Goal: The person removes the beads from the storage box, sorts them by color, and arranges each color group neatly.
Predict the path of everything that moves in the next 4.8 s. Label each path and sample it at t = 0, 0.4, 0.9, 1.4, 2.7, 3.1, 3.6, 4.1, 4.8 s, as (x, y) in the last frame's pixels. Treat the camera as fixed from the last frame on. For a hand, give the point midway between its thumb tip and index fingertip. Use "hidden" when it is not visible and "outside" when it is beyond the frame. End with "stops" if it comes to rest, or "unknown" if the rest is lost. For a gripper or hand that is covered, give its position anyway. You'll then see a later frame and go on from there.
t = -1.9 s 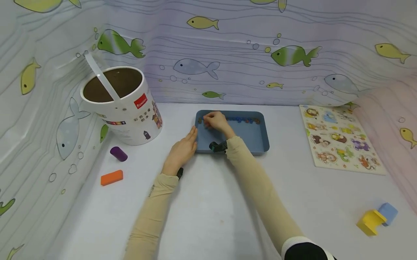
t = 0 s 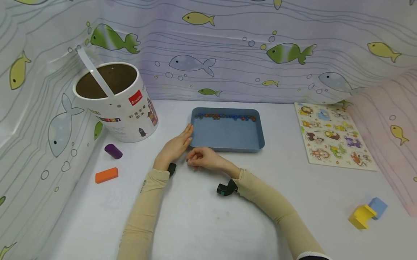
amber glass bead: hidden hidden hidden hidden (216, 119) (215, 114) (199, 135) (193, 164) (193, 165)
right hand: (184, 162) (180, 165) (186, 150) (206, 108) (215, 120) (211, 113) (195, 135) (189, 164) (187, 168)

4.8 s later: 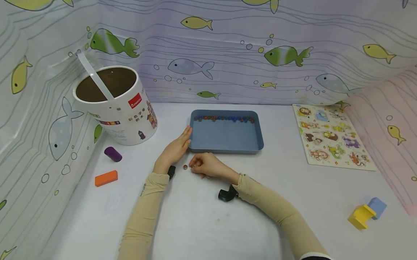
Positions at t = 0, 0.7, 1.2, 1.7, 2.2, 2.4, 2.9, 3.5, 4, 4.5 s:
amber glass bead: hidden hidden hidden hidden (214, 119) (214, 119) (215, 122) (202, 133) (201, 149) (200, 165)
right hand: (186, 170) (187, 164) (203, 118) (208, 114) (209, 118) (209, 121) (209, 124) (197, 134) (196, 150) (196, 164)

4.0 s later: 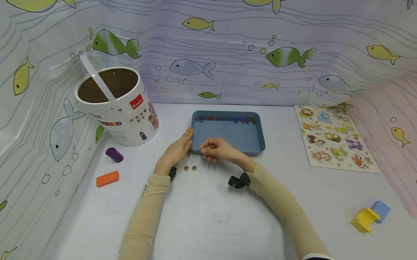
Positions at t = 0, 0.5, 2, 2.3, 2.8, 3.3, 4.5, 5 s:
amber glass bead: (202, 150) (201, 166) (203, 169) stops
right hand: (197, 151) (197, 165) (203, 141) (207, 125) (208, 115) (213, 115) (212, 121) (211, 125)

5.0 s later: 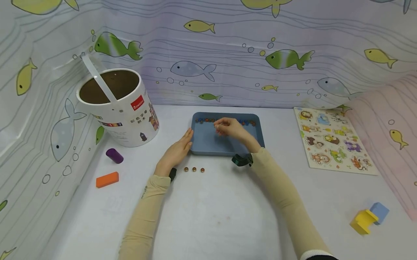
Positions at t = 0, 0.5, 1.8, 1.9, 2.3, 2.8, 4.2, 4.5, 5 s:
amber glass bead: (215, 125) (212, 143) (211, 170) stops
right hand: (211, 126) (208, 144) (206, 172) (206, 171) (208, 162) (215, 140) (218, 118) (220, 119) (220, 124)

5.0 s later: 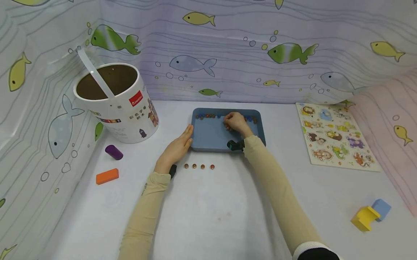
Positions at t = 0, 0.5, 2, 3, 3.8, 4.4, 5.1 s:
dark amber glass bead: (225, 118) (223, 120) (222, 164) stops
right hand: (221, 121) (219, 121) (219, 165) (216, 159) (211, 113) (216, 113) (216, 120)

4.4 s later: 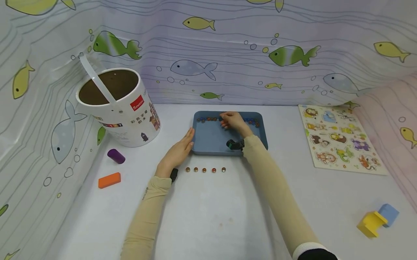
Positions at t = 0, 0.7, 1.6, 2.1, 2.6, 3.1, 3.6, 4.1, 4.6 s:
blue glass bead: (220, 119) (220, 121) (208, 129) (198, 148) (186, 183) stops
right hand: (217, 116) (217, 123) (204, 128) (195, 149) (181, 185) (179, 186) (181, 181) (203, 127) (209, 116)

